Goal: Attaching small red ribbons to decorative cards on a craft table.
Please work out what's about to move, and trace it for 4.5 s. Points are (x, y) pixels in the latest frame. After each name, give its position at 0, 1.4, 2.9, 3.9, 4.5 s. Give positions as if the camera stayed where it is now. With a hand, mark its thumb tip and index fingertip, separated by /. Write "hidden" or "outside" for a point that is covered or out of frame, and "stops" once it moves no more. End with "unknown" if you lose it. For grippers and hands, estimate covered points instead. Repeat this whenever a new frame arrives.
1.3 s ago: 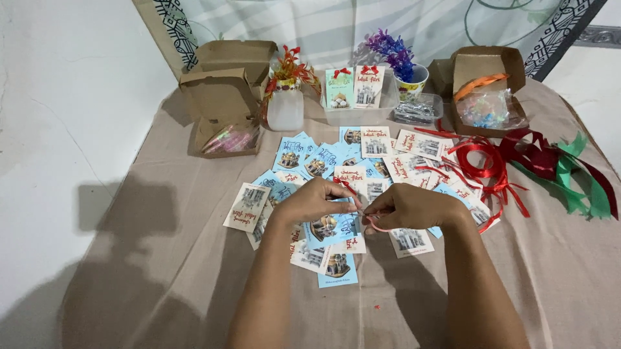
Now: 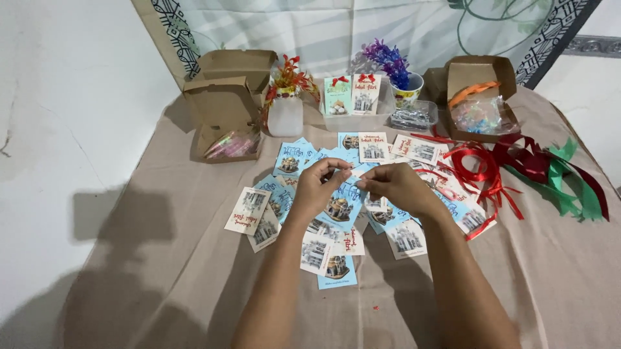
light blue greeting card: (341, 202) (315, 175) (346, 188) (352, 188) (356, 193)
left hand: (350, 168)/(351, 165) (305, 155)/(287, 162) (340, 169)/(342, 166) (345, 170)/(347, 167) (348, 174)/(348, 170)
right hand: (365, 185)/(359, 185) (338, 188)/(342, 176) (356, 182)/(351, 173) (357, 178)/(358, 172) (356, 176)/(358, 172)

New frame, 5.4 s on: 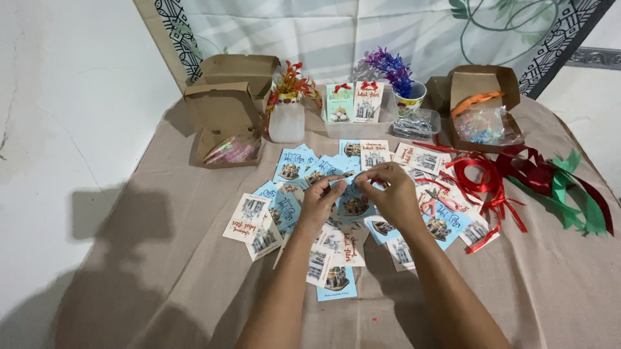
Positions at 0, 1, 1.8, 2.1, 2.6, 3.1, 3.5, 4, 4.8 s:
right hand: (360, 184)/(361, 179) (364, 181)/(357, 178) (353, 182)/(353, 179) (353, 184)/(352, 179) (353, 187)/(352, 181) (351, 186)/(352, 179) (351, 186)/(355, 178) (365, 174)/(362, 155) (358, 181)/(357, 170)

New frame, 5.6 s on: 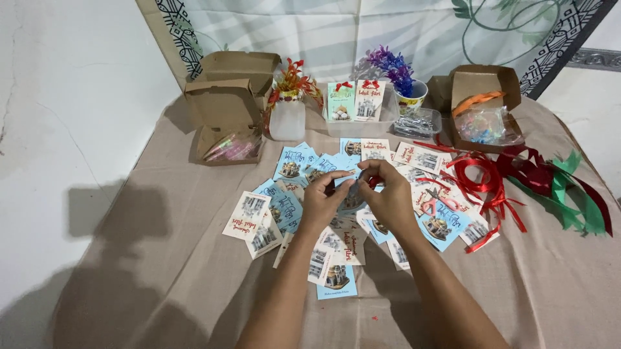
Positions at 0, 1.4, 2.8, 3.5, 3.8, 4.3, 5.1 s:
right hand: (360, 185)/(359, 165) (360, 185)/(361, 162) (366, 175)/(363, 158) (359, 190)/(358, 176) (360, 182)/(363, 175) (359, 180)/(362, 177) (364, 185)/(362, 177)

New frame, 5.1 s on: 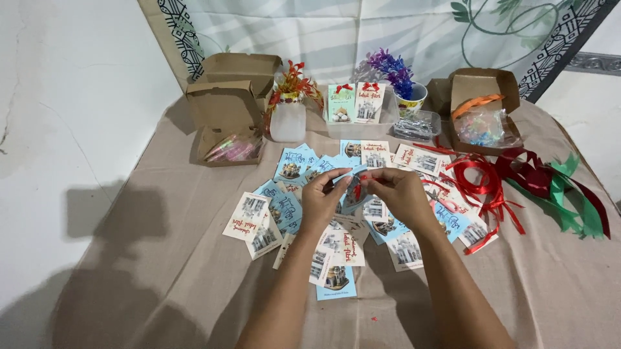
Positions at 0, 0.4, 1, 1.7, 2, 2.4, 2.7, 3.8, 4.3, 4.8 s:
light blue greeting card: (353, 191) (354, 191) (353, 192) (352, 195) (353, 196) (354, 197) (355, 197) (358, 197) (358, 200) (363, 201)
left hand: (347, 177)/(348, 168) (351, 178)/(351, 169) (350, 179)/(352, 169) (348, 181)/(349, 170) (349, 180)/(351, 170) (347, 183)/(350, 171) (348, 181)/(351, 172) (349, 181)/(347, 172) (350, 182)/(349, 173) (355, 188)/(354, 176)

